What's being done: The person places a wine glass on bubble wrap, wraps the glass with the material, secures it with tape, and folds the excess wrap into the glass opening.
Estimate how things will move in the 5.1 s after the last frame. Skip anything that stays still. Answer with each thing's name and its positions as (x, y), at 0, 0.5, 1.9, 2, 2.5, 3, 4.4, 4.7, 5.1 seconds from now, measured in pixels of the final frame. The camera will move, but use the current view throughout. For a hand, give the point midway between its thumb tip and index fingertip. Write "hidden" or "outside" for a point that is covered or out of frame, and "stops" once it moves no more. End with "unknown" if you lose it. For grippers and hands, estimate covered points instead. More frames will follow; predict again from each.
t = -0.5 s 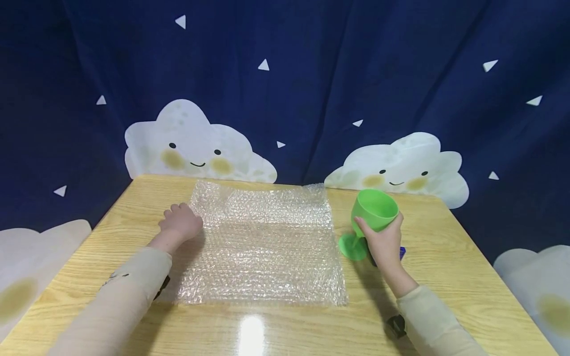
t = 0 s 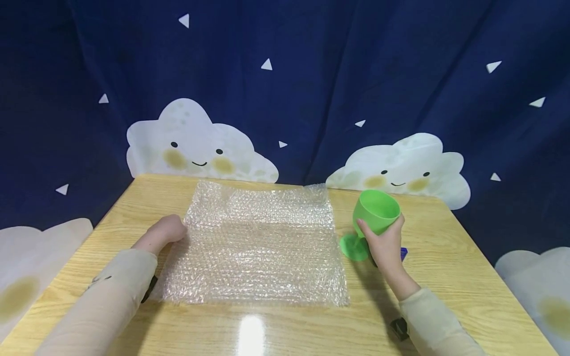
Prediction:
green plastic wine glass: (373, 218) (376, 205) (229, 238) (227, 238) (225, 240) (227, 240) (235, 241) (239, 241) (242, 243)
clear bubble wrap sheet: (259, 244) (259, 244) (267, 239) (266, 238) (268, 239) (268, 239) (275, 242) stops
right hand: (377, 213) (381, 200) (233, 219) (231, 219) (229, 222) (234, 224) (247, 227) (250, 228) (254, 228)

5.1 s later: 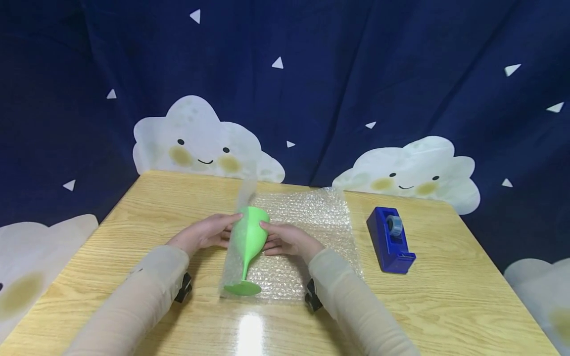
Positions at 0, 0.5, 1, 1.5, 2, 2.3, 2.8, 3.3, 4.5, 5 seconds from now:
green plastic wine glass: (250, 244) (254, 244) (257, 245) (259, 245) (262, 245) (263, 245) (265, 245) (265, 245) (270, 246) (271, 246)
left hand: (245, 219) (253, 219) (259, 221) (264, 220) (266, 220) (268, 221) (268, 219) (269, 219) (273, 222) (274, 221)
right hand: (262, 229) (273, 230) (276, 231) (275, 223) (274, 232) (276, 233) (277, 233) (279, 233) (286, 227) (290, 229)

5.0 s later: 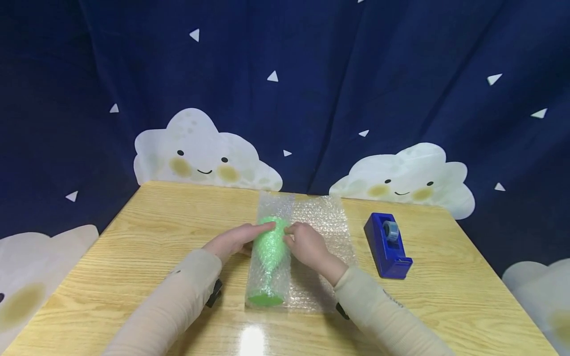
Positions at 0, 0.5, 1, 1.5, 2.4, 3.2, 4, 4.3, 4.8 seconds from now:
green plastic wine glass: (270, 252) (276, 253) (275, 253) (278, 254) (284, 253) (288, 252) stops
clear bubble wrap sheet: (289, 254) (291, 254) (291, 254) (291, 255) (295, 252) stops
left hand: (272, 227) (273, 229) (275, 229) (276, 230) (280, 229) (286, 230) stops
right hand: (288, 235) (299, 240) (293, 237) (286, 239) (295, 240) (301, 239) (300, 242) (306, 242) (305, 240)

